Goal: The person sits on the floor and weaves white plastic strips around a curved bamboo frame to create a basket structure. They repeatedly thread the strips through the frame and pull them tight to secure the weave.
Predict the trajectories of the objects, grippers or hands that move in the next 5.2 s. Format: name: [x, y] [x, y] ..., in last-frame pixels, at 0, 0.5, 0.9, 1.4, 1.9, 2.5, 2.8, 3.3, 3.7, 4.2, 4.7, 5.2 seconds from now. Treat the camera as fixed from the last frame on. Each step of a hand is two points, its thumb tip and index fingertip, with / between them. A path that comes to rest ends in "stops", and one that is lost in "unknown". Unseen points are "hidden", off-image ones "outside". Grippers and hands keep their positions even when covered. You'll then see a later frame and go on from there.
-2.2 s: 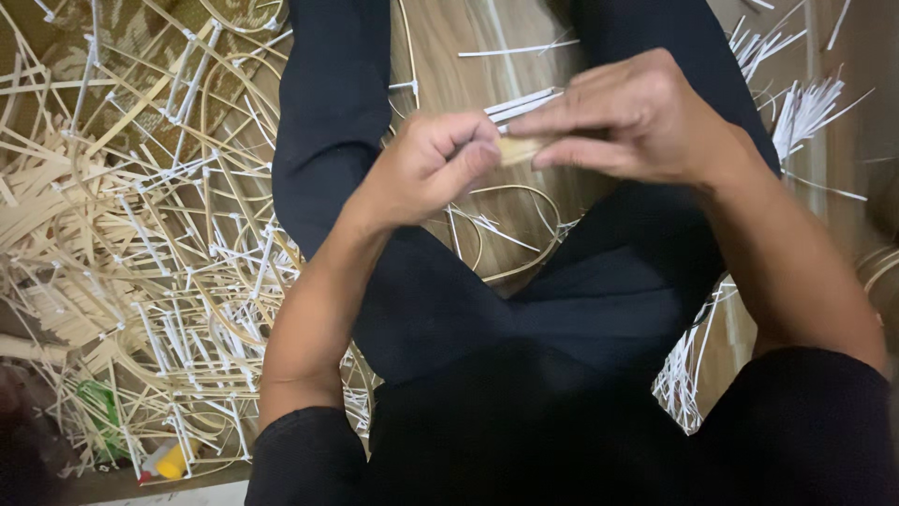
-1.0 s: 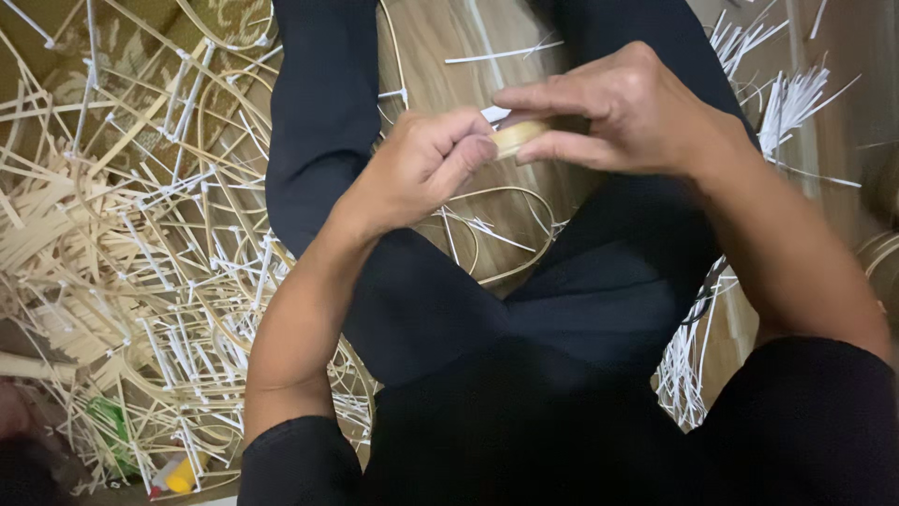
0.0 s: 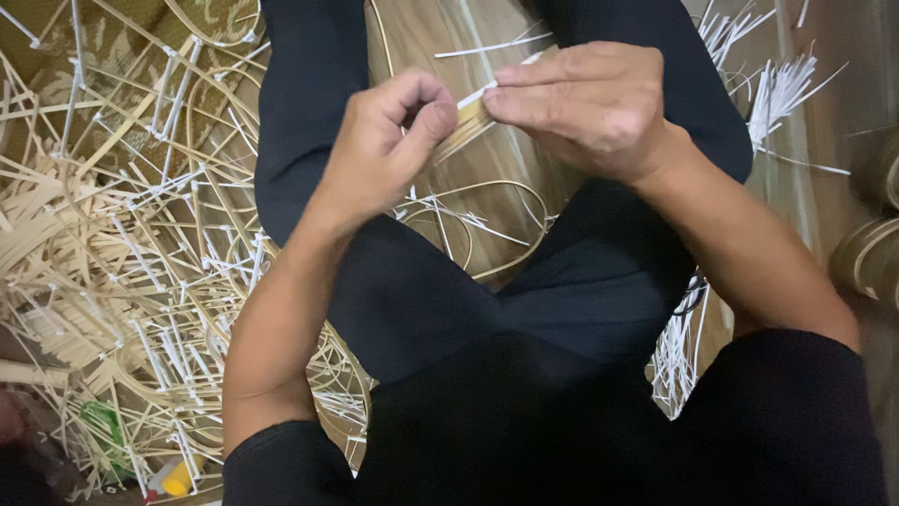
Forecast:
curved bamboo frames with white crossbars: [469, 115] [314, 126] [323, 206] [488, 96] [474, 100] [476, 136] [460, 137] [467, 134] [458, 138] [452, 140] [466, 149] [473, 144]
left hand: [447, 103]/[446, 103] [209, 194]/[193, 175] [232, 246]/[208, 232] [471, 125]/[468, 107] [460, 120]/[446, 100] [459, 175]/[459, 180] [443, 152]/[442, 166] [452, 151]/[445, 165] [448, 153]/[440, 178] [444, 144]/[434, 169] [450, 176]/[440, 190] [457, 182]/[459, 191]
right hand: [499, 101]/[494, 101] [532, 78]/[526, 50] unknown

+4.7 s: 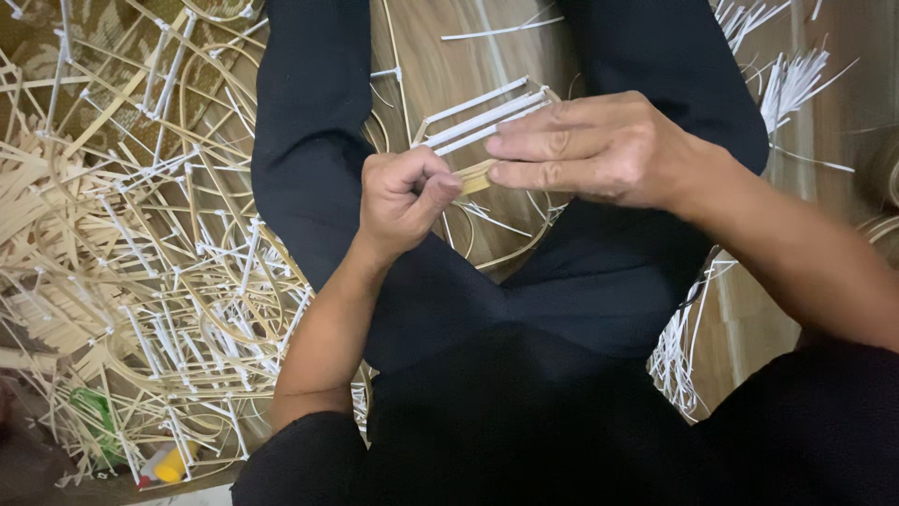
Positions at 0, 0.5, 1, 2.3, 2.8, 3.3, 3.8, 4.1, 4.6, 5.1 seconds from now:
curved bamboo frames with white crossbars: [473, 146] [481, 141] [499, 139] [307, 154] [328, 128] [352, 123] [359, 105] [367, 75] [367, 63] [366, 43]
left hand: [456, 174]/[445, 188] [464, 180]/[465, 189] [482, 171]/[474, 178] [102, 150]/[157, 198] [112, 240]/[145, 261] [124, 227]/[158, 251] [144, 214]/[168, 237] [156, 170]/[178, 197] [161, 177]/[182, 199] [154, 181]/[184, 198]
right hand: [522, 174]/[495, 173] [526, 181]/[505, 182] [535, 169]/[517, 122] [579, 47]/outside [588, 71]/[586, 29] [630, 84]/[625, 38] [632, 90]/[650, 32] [641, 57]/[668, 0] [635, 112]/[646, 80] [676, 25]/outside

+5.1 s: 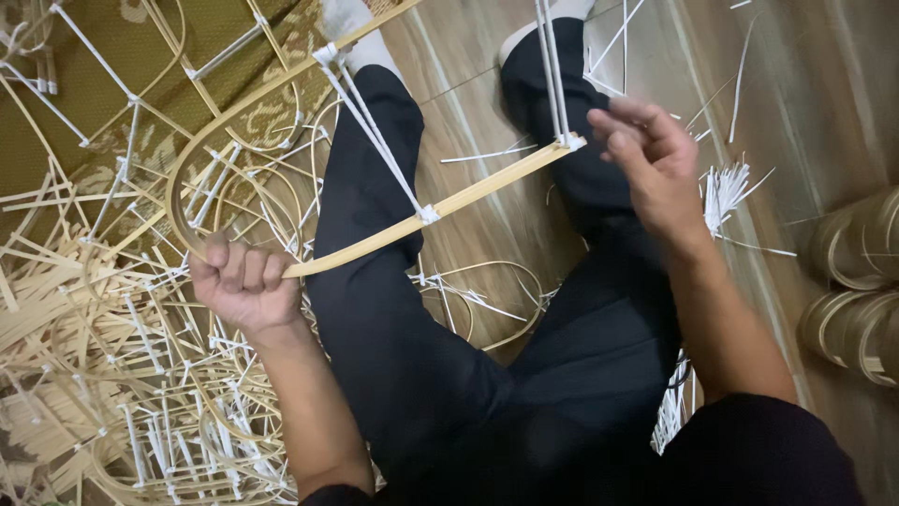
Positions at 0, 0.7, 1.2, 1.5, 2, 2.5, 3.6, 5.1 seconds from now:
curved bamboo frames with white crossbars: [379, 148] [446, 204] [536, 209] [554, 217] [556, 212] [554, 213] [550, 211] [522, 220]
white plastic strip: hidden hidden hidden hidden hidden hidden [715, 245] [569, 233]
left hand: [193, 253]/[217, 268] [369, 246]/[381, 268] [481, 209]/[477, 234] [504, 227]/[495, 254] [508, 223]/[496, 244] [511, 225]/[499, 248] [512, 227]/[500, 249] [510, 240]/[503, 250]
right hand: [613, 136]/[613, 104] [711, 184]/[709, 166] [734, 289]/[744, 282] [711, 258]/[741, 249] [719, 255]/[733, 249] [735, 270]/[751, 266] [713, 231]/[720, 221] [535, 250]/[536, 213]

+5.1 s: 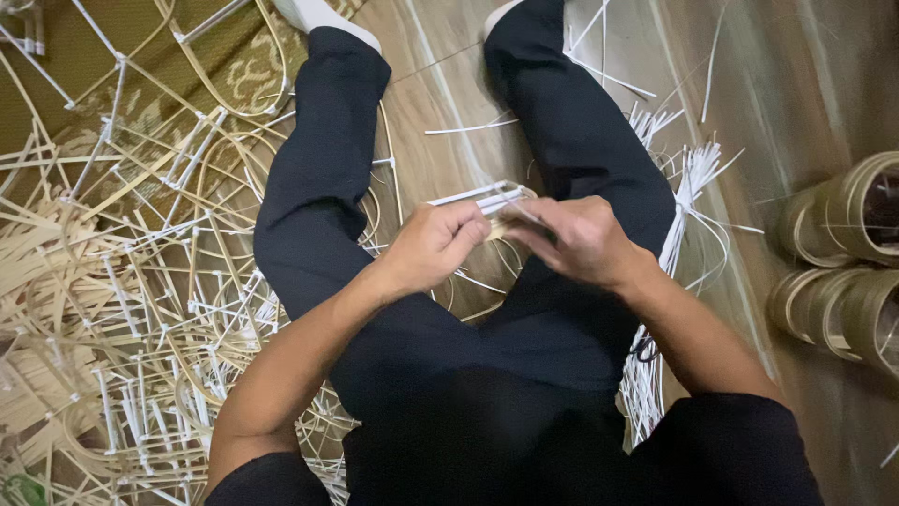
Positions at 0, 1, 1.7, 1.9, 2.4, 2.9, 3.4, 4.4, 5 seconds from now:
curved bamboo frames with white crossbars: [496, 208] [489, 188] [496, 174] [501, 176] [499, 176] [501, 174] [503, 176] [455, 191] [449, 193]
white plastic strip: [541, 222] [511, 159] [529, 208] [509, 244] [507, 247] [485, 195] [484, 198] [453, 164] [449, 166]
left hand: [484, 227]/[478, 238] [478, 188]/[473, 197] [475, 185]/[471, 203] [472, 182]/[470, 196] [473, 183]/[464, 199] [472, 178]/[465, 196] [470, 185]/[463, 198] [429, 151]/[427, 165] [415, 150]/[413, 167]
right hand: [509, 238]/[509, 201] [498, 197]/[496, 170] [529, 219]/[505, 233] [511, 257]/[488, 275] [511, 256]/[490, 279] [491, 204]/[475, 217] [491, 206]/[477, 227] [466, 169]/[450, 191] [468, 176]/[453, 194]

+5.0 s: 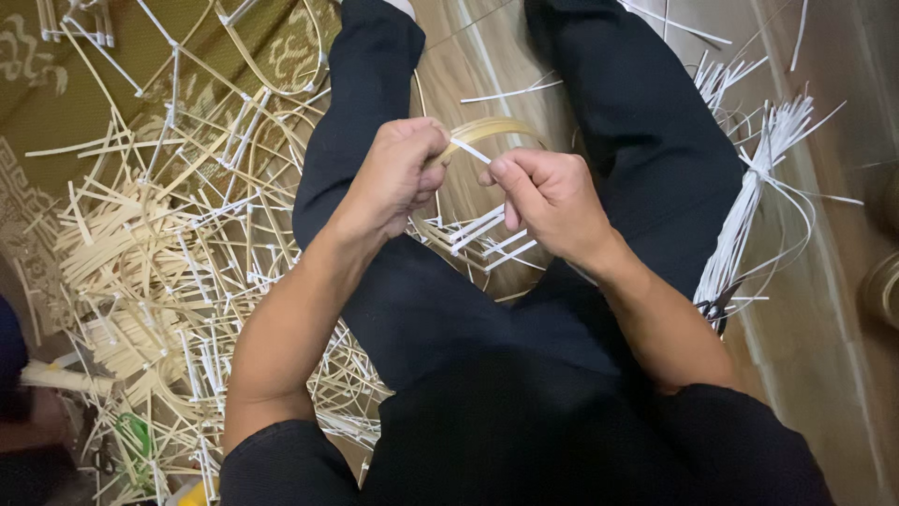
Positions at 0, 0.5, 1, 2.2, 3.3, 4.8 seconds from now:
curved bamboo frames with white crossbars: [478, 183] [481, 184] [501, 203] [407, 231] [275, 128] [549, 140]
white plastic strip: [478, 155] [477, 169] [473, 141] [387, 128] [313, 148] [529, 164]
left hand: [442, 139]/[439, 156] [442, 151]/[442, 169] [477, 180]/[477, 200] [414, 188]/[404, 216] [76, 85]/[47, 102] [525, 147]/[519, 171]
right hand: [496, 165]/[481, 185] [497, 179]/[481, 195] [465, 111]/[450, 114] [397, 225]/[377, 221] [545, 313]/[526, 287] [529, 175]/[518, 193]

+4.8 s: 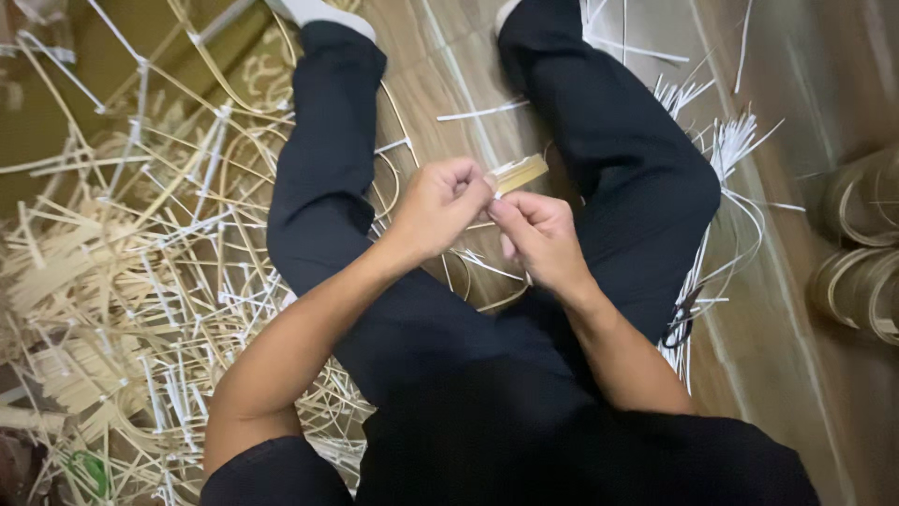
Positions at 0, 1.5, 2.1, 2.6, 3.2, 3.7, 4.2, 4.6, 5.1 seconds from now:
curved bamboo frames with white crossbars: [514, 171] [520, 169] [492, 171] [497, 167] [495, 171] [499, 179] [476, 209] [480, 218] [470, 161]
white plastic strip: [496, 194] [517, 205] [477, 193] [483, 188] [482, 196] [466, 175] [486, 244] [492, 247] [506, 170]
left hand: [492, 178]/[487, 201] [502, 190]/[496, 206] [469, 179]/[469, 203] [466, 182]/[470, 204] [470, 191]/[468, 214] [473, 193]/[478, 213] [495, 272]/[492, 283] [501, 275]/[488, 293] [516, 276]/[517, 261]
right hand: [496, 205]/[487, 221] [520, 216]/[509, 231] [480, 207]/[469, 223] [487, 199]/[480, 216] [476, 196]/[472, 202] [453, 148]/[444, 158] [531, 269]/[522, 238] [533, 269]/[509, 258] [540, 230]/[532, 235]

